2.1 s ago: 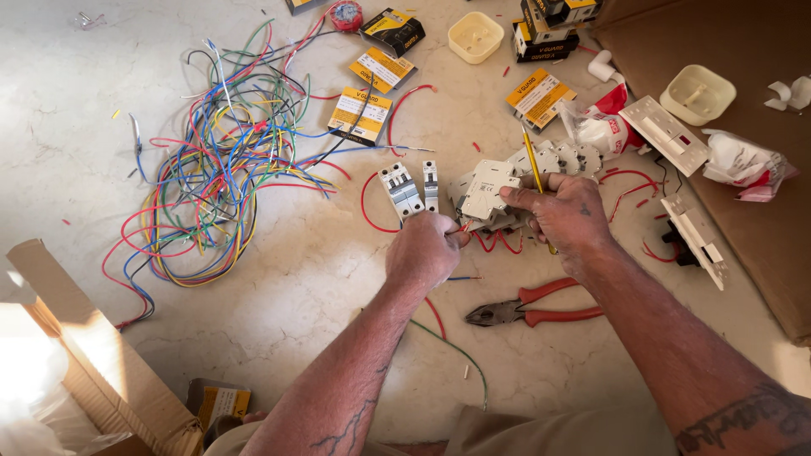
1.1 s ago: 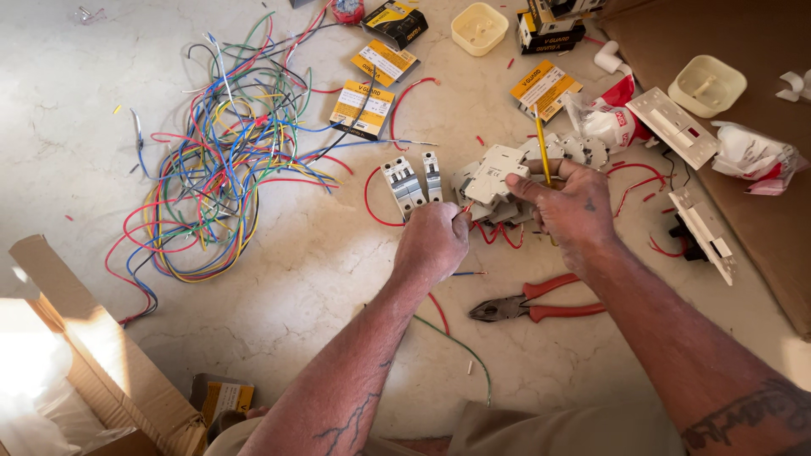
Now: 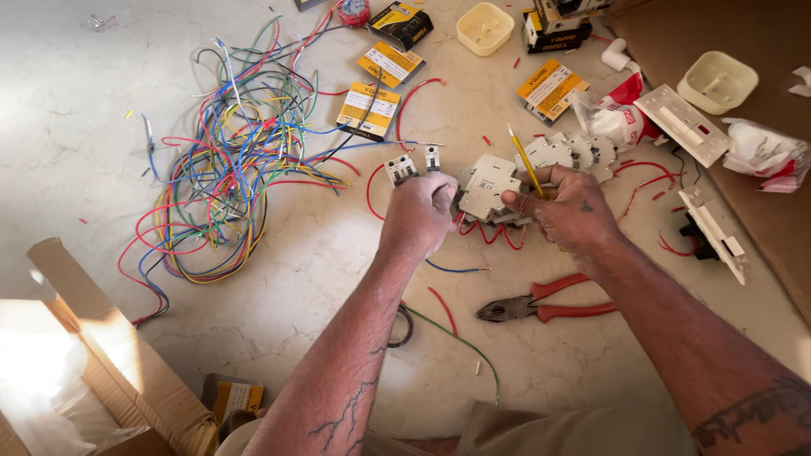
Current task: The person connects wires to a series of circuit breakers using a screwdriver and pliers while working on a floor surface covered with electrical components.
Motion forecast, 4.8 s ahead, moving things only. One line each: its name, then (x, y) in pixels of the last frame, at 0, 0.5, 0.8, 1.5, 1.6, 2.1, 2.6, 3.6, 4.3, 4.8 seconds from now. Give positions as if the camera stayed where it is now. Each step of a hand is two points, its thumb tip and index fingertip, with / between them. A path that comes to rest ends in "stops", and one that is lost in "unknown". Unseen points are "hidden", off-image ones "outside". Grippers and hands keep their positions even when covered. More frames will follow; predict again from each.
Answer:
yellow screwdriver: (527, 165) (514, 176) (534, 230) (540, 220) (539, 221) (527, 230) (525, 234) (524, 224) (520, 227) (524, 231)
white circuit breaker: (488, 187) (482, 195) (480, 193) (478, 190) (476, 190) (470, 190) (473, 192) (469, 187) stops
left hand: (450, 186)/(453, 184) (456, 204)/(466, 200) (454, 203)/(466, 201) (449, 208)/(462, 196) (447, 208)/(460, 195) (446, 216)/(457, 204) (447, 212)/(459, 196) (442, 214)/(453, 192) stops
right hand: (502, 196)/(515, 186) (505, 199)/(512, 197) (559, 231)/(571, 220) (543, 240)/(559, 226) (548, 238)/(559, 227) (535, 233)/(553, 254) (534, 247)/(544, 256) (536, 222)/(553, 230) (530, 231)/(548, 241) (519, 246)/(545, 233)

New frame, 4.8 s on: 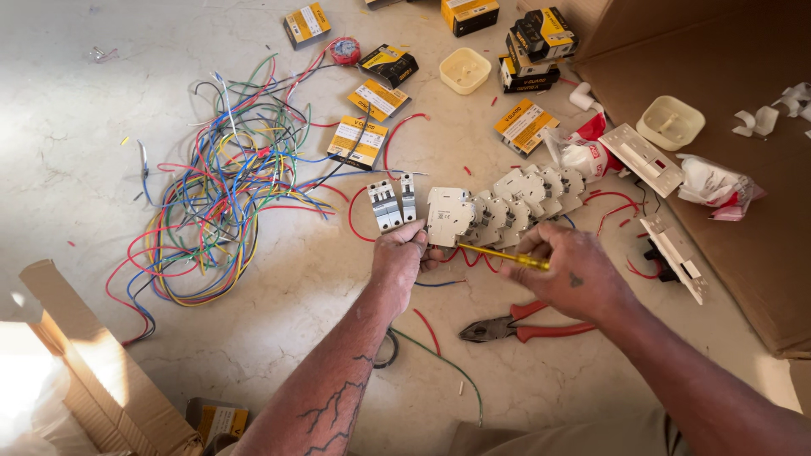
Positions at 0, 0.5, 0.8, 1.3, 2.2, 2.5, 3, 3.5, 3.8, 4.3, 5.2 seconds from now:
yellow screwdriver: (504, 255) (498, 248) (501, 256) (499, 252) (484, 259) (488, 257) (482, 261) (479, 257) (476, 267) (470, 258) (470, 256)
white circuit breaker: (449, 217) (445, 217) (448, 219) (447, 217) (441, 220) (439, 216) (438, 217) (434, 215) (442, 217) (430, 214) (429, 212)
left hand: (424, 234)/(436, 221) (420, 234)/(432, 222) (420, 236)/(431, 222) (420, 235)/(430, 220) (414, 236)/(424, 219) (413, 233)/(425, 217) (415, 232)/(423, 216) (411, 232)/(420, 214) (415, 230)/(425, 213) (406, 230)/(418, 212) (414, 222)/(425, 224)
right hand: (499, 269)/(524, 257) (507, 255)/(528, 258) (501, 271)/(525, 262) (501, 263)/(527, 263) (493, 264)/(504, 265) (491, 271)/(507, 266) (488, 277)/(501, 272) (482, 270)/(494, 259) (480, 266)/(482, 289) (478, 271)/(491, 254) (483, 267)/(496, 273)

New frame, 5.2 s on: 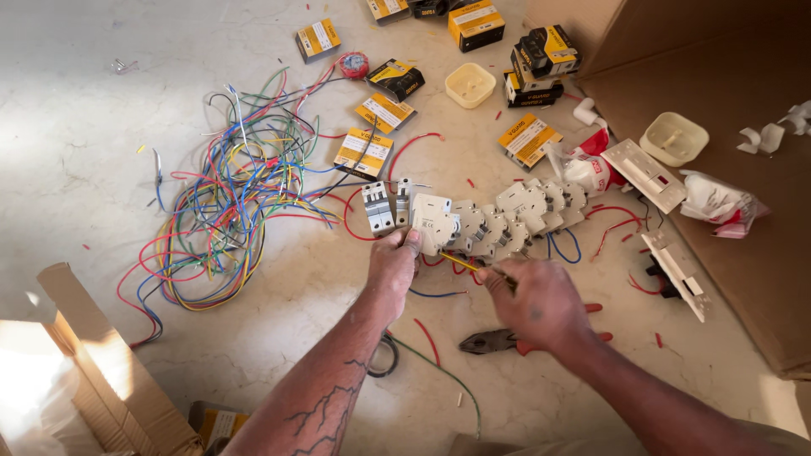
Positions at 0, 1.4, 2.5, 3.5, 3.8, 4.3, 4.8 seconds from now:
white circuit breaker: (433, 223) (446, 228) (434, 217) (440, 219) (455, 226) (440, 220) (454, 224)
left hand: (418, 232)/(429, 234) (426, 231)/(436, 233) (419, 224)/(428, 229) (425, 226)/(434, 226) (435, 228)/(446, 226) (423, 228)/(434, 228) (432, 229)/(443, 229)
right hand: (486, 279)/(498, 285) (496, 277)/(496, 296) (491, 275)/(497, 257) (491, 277)/(498, 263) (503, 277)/(498, 298) (483, 275)/(502, 276) (501, 276)/(504, 302)

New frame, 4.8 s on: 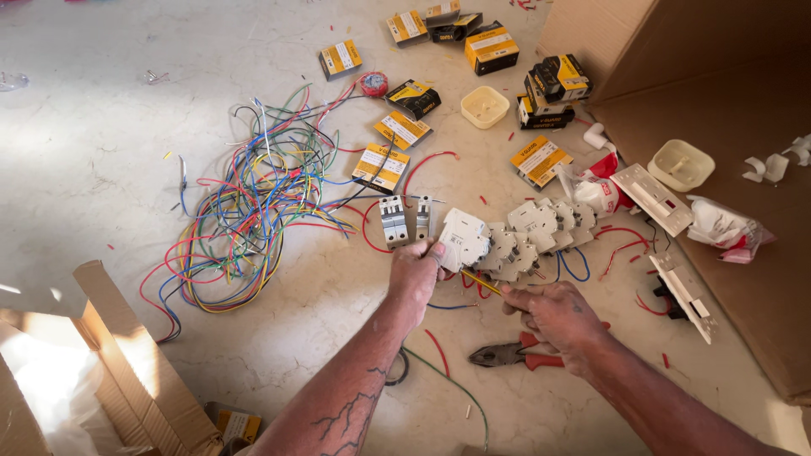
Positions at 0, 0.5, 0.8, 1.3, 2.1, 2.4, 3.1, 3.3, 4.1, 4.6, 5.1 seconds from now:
yellow screwdriver: (492, 288) (485, 273) (488, 272) (491, 285) (492, 264) (493, 269) (493, 262) (495, 268) (501, 265) (488, 276) (493, 283)
white circuit breaker: (464, 239) (443, 232) (447, 234) (460, 242) (446, 233) (449, 239) (450, 236) (450, 237) (459, 242) (450, 243) (458, 248)
left hand: (442, 243)/(453, 243) (428, 240)/(438, 244) (432, 241)/(441, 245) (438, 248)/(448, 248) (434, 241)/(442, 242) (436, 245)/(443, 244) (436, 244)/(443, 254) (435, 243)/(442, 253) (438, 241)/(443, 259) (432, 249)/(434, 263) (438, 254)/(450, 264)
right hand: (509, 292)/(512, 317) (499, 286)/(508, 269) (502, 281)/(511, 268) (509, 292)/(517, 300) (515, 270)/(517, 257) (522, 279)/(518, 271) (520, 268)/(513, 254) (519, 276)/(517, 272) (523, 274)/(526, 263) (512, 285)/(511, 272) (515, 290)/(521, 293)

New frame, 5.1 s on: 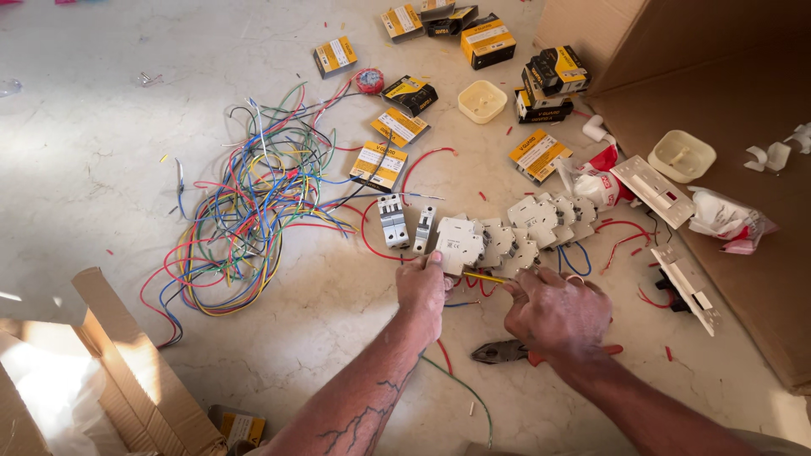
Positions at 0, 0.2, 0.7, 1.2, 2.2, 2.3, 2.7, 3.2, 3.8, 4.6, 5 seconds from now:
yellow screwdriver: (494, 279) (495, 280) (494, 267) (498, 279) (506, 286) (504, 277) (493, 261) (497, 273) (503, 264) (458, 200) (515, 205)
white circuit breaker: (459, 244) (461, 245) (447, 238) (460, 240) (473, 239) (465, 235) (445, 233) (454, 238) (460, 237) (444, 242) (490, 231)
left hand: (439, 250)/(451, 261) (439, 252)/(452, 260) (432, 249)/(443, 256) (438, 250)/(451, 253) (451, 248)/(461, 253) (444, 244)/(455, 249) (429, 244)/(440, 248) (433, 247)/(447, 251) (436, 247)/(450, 253) (424, 250)/(439, 262) (446, 245)/(442, 249)
right hand: (517, 285)/(522, 288) (518, 289)/(524, 291) (516, 274)/(520, 267) (522, 293)/(521, 289) (520, 285)/(527, 311) (519, 280)/(527, 293) (510, 264)/(518, 260) (527, 294)/(517, 281) (526, 268)/(529, 265) (455, 218)/(490, 215) (503, 234)/(521, 254)

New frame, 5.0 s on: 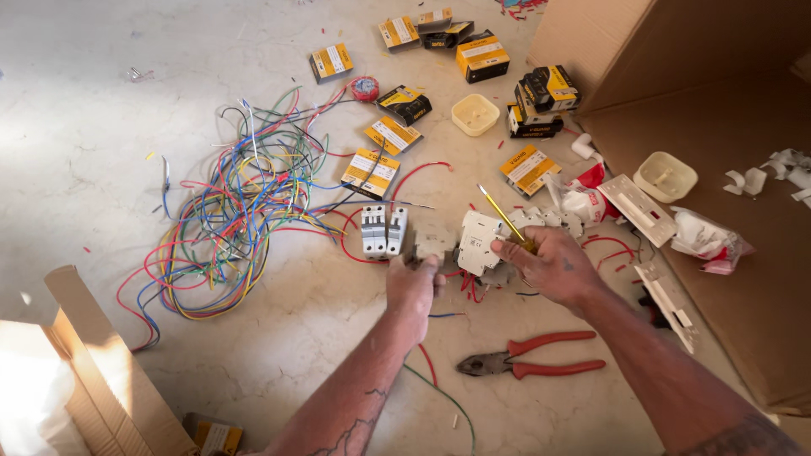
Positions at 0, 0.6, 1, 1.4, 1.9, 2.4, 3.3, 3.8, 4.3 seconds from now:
yellow screwdriver: (504, 218) (479, 223) (500, 300) (496, 290) (487, 291) (488, 289) (479, 296) (471, 299) (471, 289)
white circuit breaker: (479, 243) (474, 275) stops
left hand: (435, 255)/(431, 259) (430, 241)/(450, 249) (423, 243)/(433, 238) (426, 241)/(437, 235) (428, 243)/(442, 253) (428, 241)/(440, 250) (425, 242)/(426, 241) (424, 243)/(423, 242) (418, 236)/(428, 236)
right hand: (491, 246)/(508, 267) (490, 243)/(497, 256) (502, 316)/(516, 301) (506, 301)/(514, 291) (496, 298)/(518, 304) (495, 285)/(522, 308) (490, 308)/(503, 296) (483, 307)/(498, 306) (479, 292)/(497, 299)

